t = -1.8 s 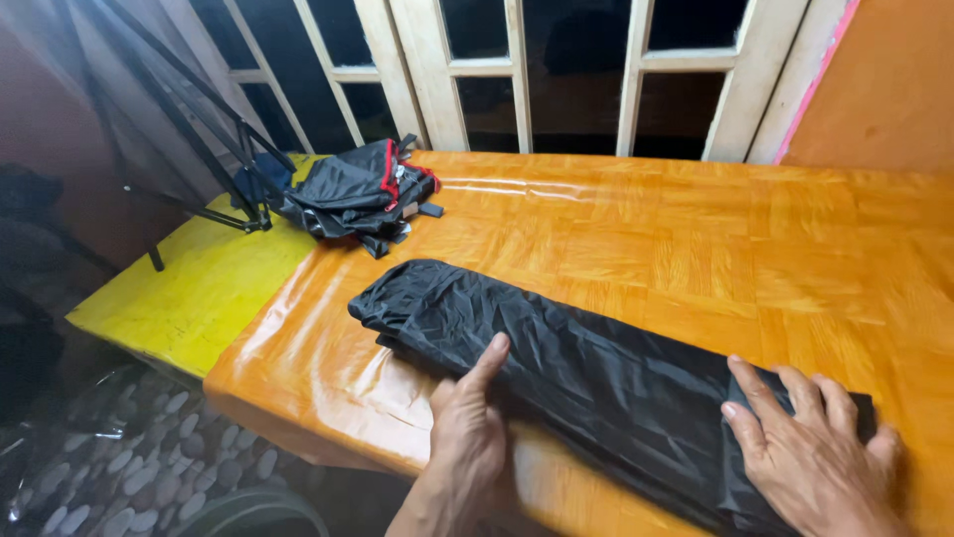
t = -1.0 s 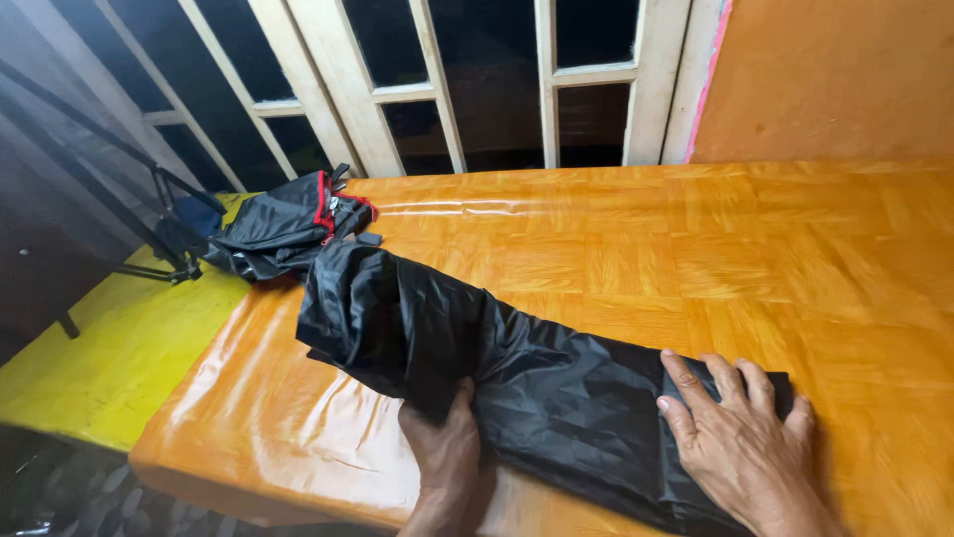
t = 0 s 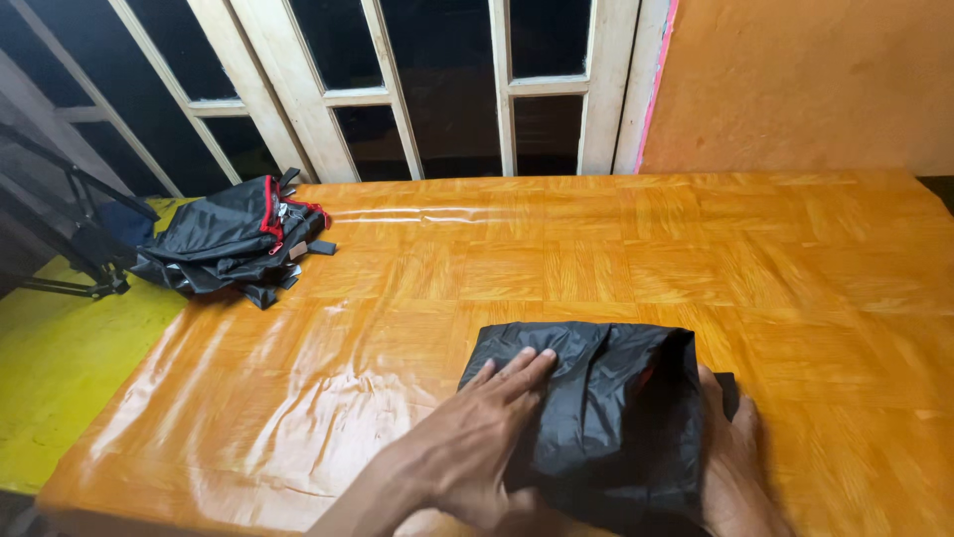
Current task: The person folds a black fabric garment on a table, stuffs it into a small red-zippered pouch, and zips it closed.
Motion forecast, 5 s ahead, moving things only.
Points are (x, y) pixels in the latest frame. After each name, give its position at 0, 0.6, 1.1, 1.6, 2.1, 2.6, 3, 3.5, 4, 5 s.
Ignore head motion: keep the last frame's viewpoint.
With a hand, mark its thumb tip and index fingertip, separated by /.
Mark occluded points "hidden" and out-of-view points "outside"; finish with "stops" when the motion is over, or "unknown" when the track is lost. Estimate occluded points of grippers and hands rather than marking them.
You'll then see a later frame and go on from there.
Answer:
black fabric garment: (589, 418) (570, 423) (568, 426) (579, 432) (583, 435) (579, 430) (570, 427) (576, 429) (580, 429) (593, 433)
left hand: (531, 503)/(545, 398) (633, 421)/(634, 345) (614, 405)/(618, 340) (610, 400)/(623, 344) (643, 462)/(636, 367) (645, 505)/(647, 369) (628, 487)/(611, 389) (621, 434)/(591, 318) (651, 486)/(634, 355) (579, 532)/(570, 398)
right hand: (667, 412)/(700, 369) (651, 426)/(658, 375) (667, 408)/(654, 389) (661, 403)/(673, 369) (709, 383)/(724, 356) (685, 376)/(704, 349) (613, 384)/(622, 335) (605, 357)/(616, 334) (657, 366)/(655, 355) (618, 406)/(609, 364)

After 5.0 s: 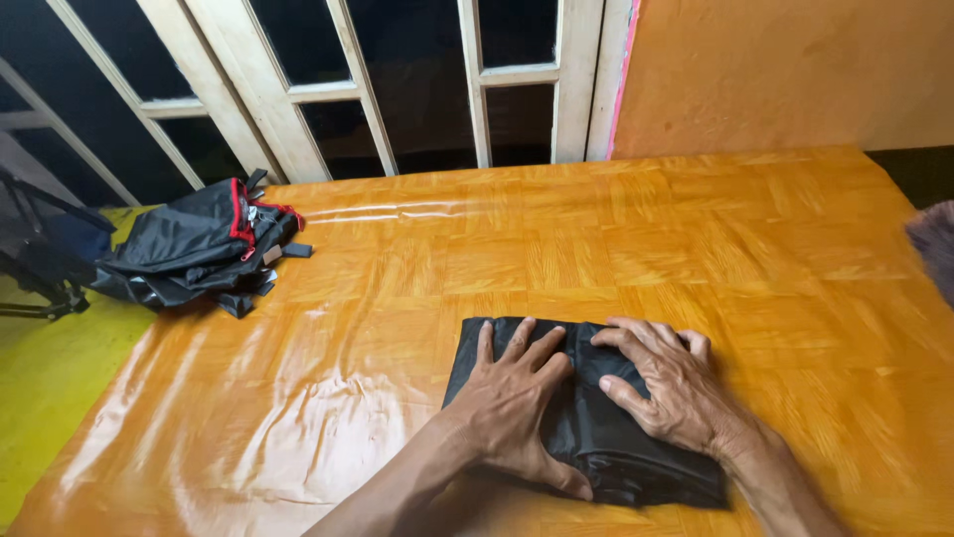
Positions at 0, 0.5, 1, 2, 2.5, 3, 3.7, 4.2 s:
black fabric garment: (584, 410) (579, 410) (576, 402) (593, 404) (556, 388) (532, 383) (475, 384) (487, 387)
left hand: (579, 505)/(560, 378) (582, 498)/(590, 377) (608, 448)/(607, 349) (596, 452)/(594, 361) (552, 402)/(570, 375) (512, 406)/(505, 359) (464, 350)/(459, 324) (443, 319)/(441, 307)
right hand: (605, 383)/(595, 342) (602, 383)/(590, 349) (592, 415)/(606, 344) (719, 352)/(660, 323) (608, 333)/(623, 301) (604, 339)/(601, 301) (469, 353)/(482, 301) (456, 358)/(464, 308)

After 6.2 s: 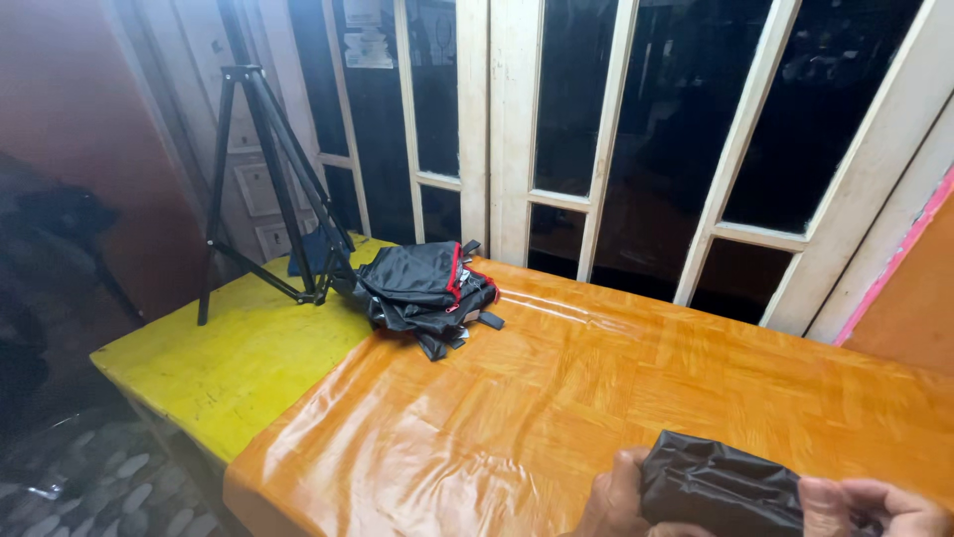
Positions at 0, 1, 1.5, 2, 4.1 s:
black fabric garment: (720, 489) (759, 521) (735, 524) (706, 527) (728, 525)
right hand: (813, 470)/(854, 486) (638, 472)/(682, 470) (596, 464)/(655, 445) (722, 405)/(772, 394) outside/(785, 509)

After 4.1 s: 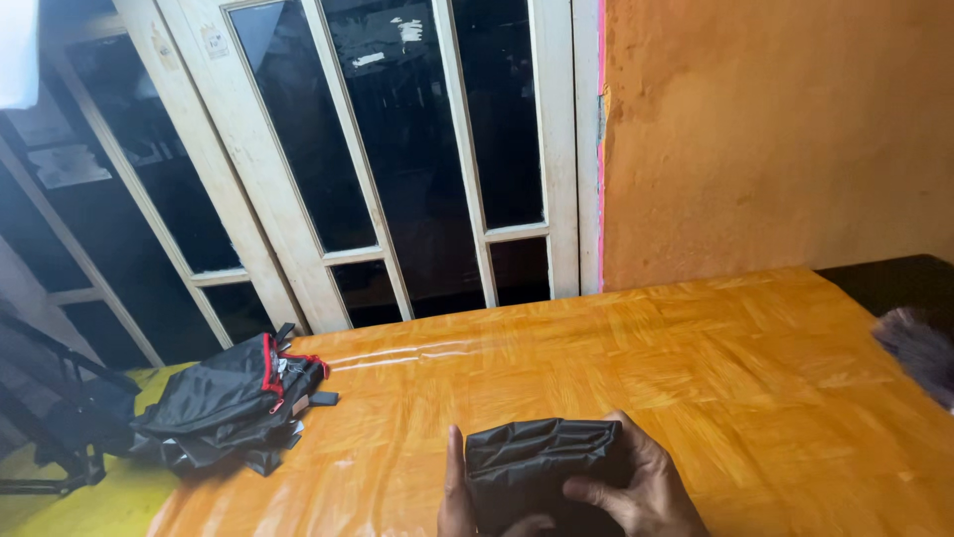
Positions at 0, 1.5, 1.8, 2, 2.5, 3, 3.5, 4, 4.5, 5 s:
black fabric garment: (543, 477) (550, 491) (533, 507) (529, 506) (533, 502) (550, 496) (542, 508) (550, 522) (530, 510) (525, 514)
right hand: (561, 485)/(573, 440) (571, 529)/(568, 443) outside/(537, 481) outside/(502, 492) (506, 526)/(496, 470) (430, 528)/(433, 521) (556, 531)/(560, 451) (510, 400)/(548, 419) (510, 501)/(522, 446) outside/(500, 460)

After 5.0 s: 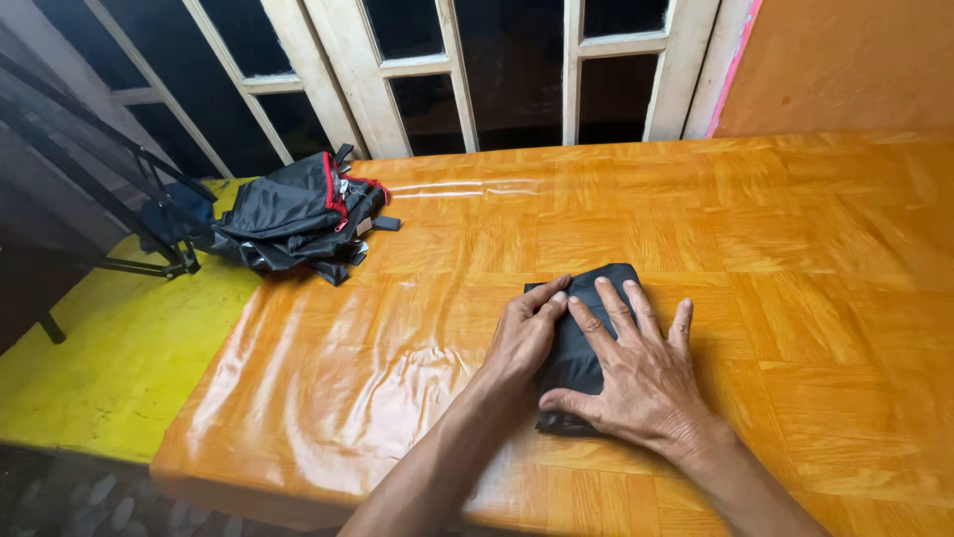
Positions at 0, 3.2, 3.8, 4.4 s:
black fabric garment: (589, 351) (615, 424) (678, 298) (650, 306)
left hand: (563, 295)/(572, 276) (623, 365)/(648, 339) (687, 280)/(649, 257) (683, 313)/(613, 244)
right hand: (542, 402)/(570, 298) (567, 342)/(584, 328) (639, 311)/(701, 235) (684, 322)/(688, 275)

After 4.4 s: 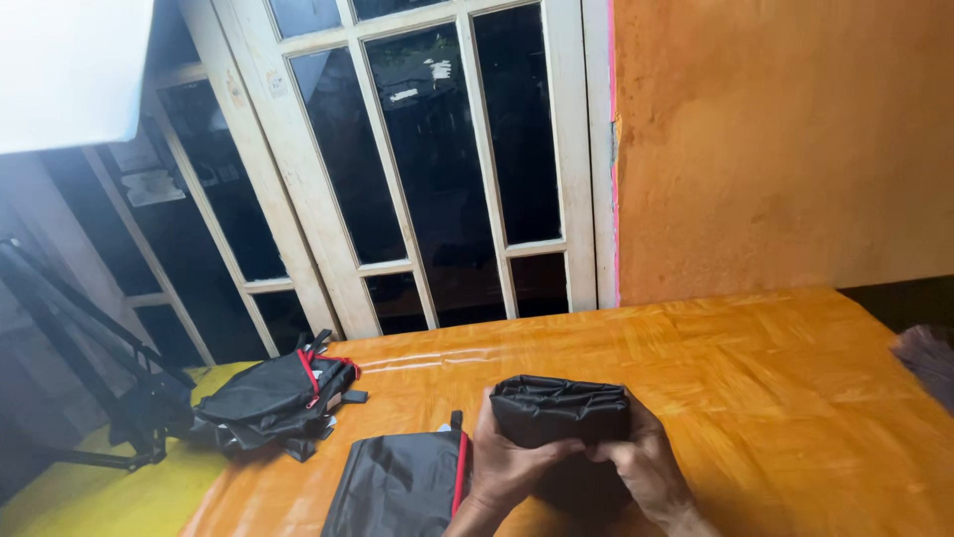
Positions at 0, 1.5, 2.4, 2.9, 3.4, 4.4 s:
black fabric garment: (563, 440) (572, 465) (592, 441) (581, 416) (576, 421) (572, 429)
black pouch with red zipper: (398, 486) (409, 456) (484, 404) (485, 337) (545, 307) (561, 306)
left hand: (580, 440)/(529, 394) (459, 407)/(457, 397) (522, 374)/(549, 371) (545, 354)/(576, 344) (568, 348)/(574, 342) (590, 357)/(578, 346)
right hand: (593, 452)/(590, 414) (558, 410)/(550, 412) (568, 400)/(564, 383) (566, 397)/(557, 358) (566, 401)/(590, 346) (562, 391)/(595, 367)

